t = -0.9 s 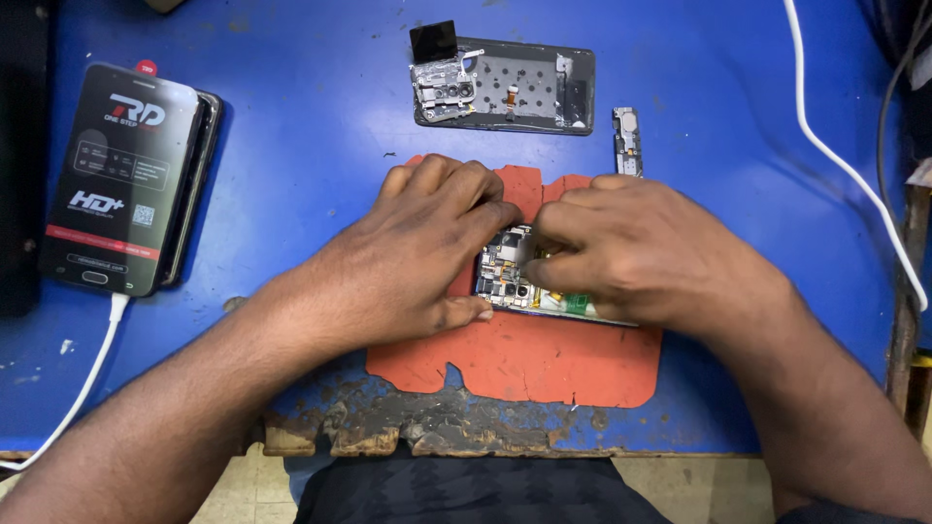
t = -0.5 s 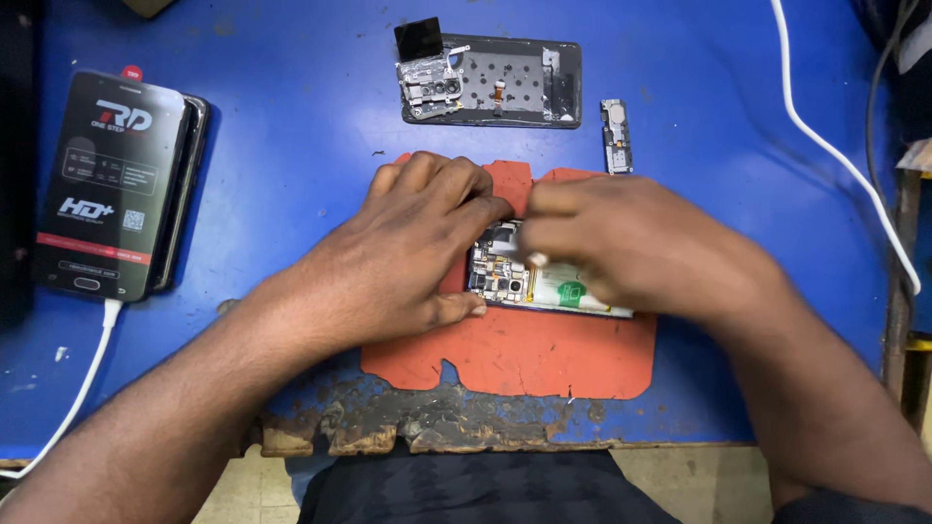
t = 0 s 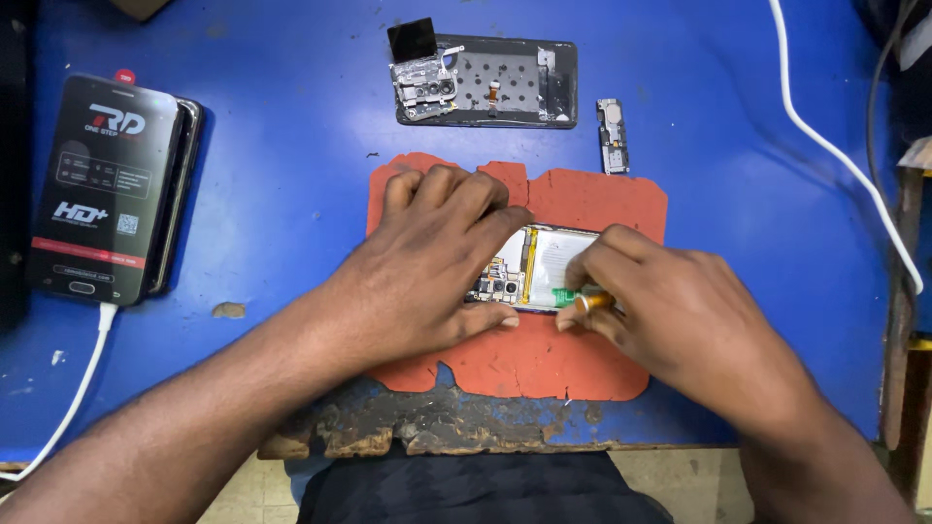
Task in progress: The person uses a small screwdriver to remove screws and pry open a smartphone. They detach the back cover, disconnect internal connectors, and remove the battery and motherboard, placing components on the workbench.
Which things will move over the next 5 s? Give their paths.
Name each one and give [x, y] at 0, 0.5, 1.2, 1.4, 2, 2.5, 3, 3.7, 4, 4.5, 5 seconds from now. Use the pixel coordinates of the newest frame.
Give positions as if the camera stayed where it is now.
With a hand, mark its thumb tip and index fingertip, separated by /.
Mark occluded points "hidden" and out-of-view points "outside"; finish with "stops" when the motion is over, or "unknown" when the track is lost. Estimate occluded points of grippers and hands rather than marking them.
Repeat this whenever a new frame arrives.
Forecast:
small gold screwdriver: [594, 301] [588, 299] [632, 296] [656, 286] [667, 226] [801, 136] [727, 185] [639, 293] [638, 297] [729, 238] [736, 232]
white phone battery with yellow edge: [568, 268] [562, 266] [575, 255] [575, 249] [595, 209] [694, 145] [678, 159] [669, 163] stops
opened smartphone body: [550, 268] [550, 268] [550, 268] [550, 268] [550, 268] [556, 268] [535, 262] [526, 267] stops
left hand: [506, 329]/[520, 218] [509, 322]/[521, 216] [513, 320]/[522, 215] [514, 323]/[522, 214] [516, 327]/[518, 210] [510, 325]/[520, 215] [495, 320]/[516, 217] [524, 327]/[564, 241] [530, 326]/[554, 241] [502, 329]/[522, 223] [450, 333]/[464, 205]
right hand: [569, 327]/[584, 282] [565, 325]/[569, 286] [591, 293]/[615, 266] [599, 260]/[639, 245] [607, 216]/[622, 168] [721, 138]/[746, 97] [696, 171]/[700, 150] [628, 287]/[580, 245] [627, 290]/[578, 247] [664, 214]/[643, 188] [691, 193]/[679, 174]

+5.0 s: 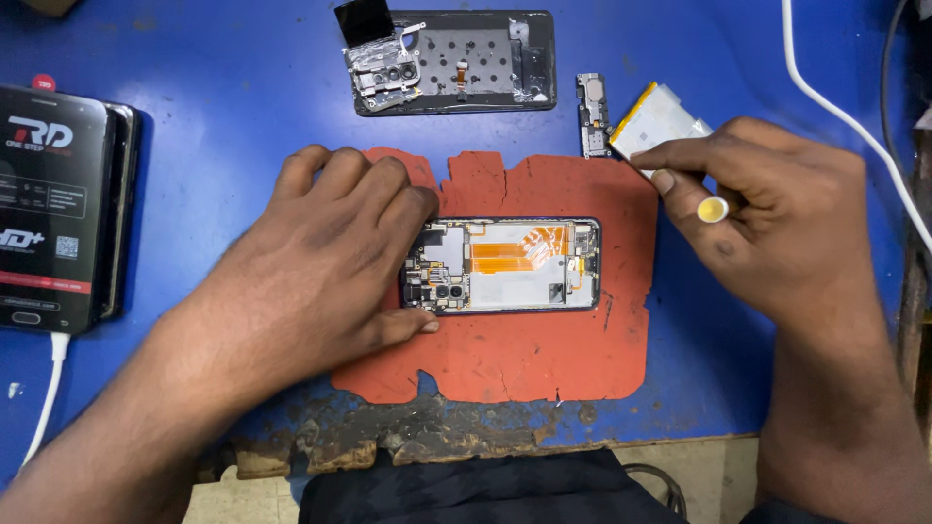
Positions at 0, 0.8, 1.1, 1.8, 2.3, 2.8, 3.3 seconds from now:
small gold screwdriver: [715, 208] [698, 196] [600, 224] [567, 334] [577, 325] stops
opened smartphone body: [501, 265] [510, 267] [511, 264] [520, 262] stops
left hand: [421, 331]/[422, 197] [428, 317]/[414, 214] [433, 313]/[417, 216] [445, 325]/[430, 209] [449, 303]/[439, 217] [440, 288]/[462, 221] [440, 276]/[452, 237]
right hand: [665, 169]/[652, 148] [684, 200]/[668, 187] [563, 237]/[596, 202] [534, 276]/[488, 274] [567, 289]/[499, 272] stops

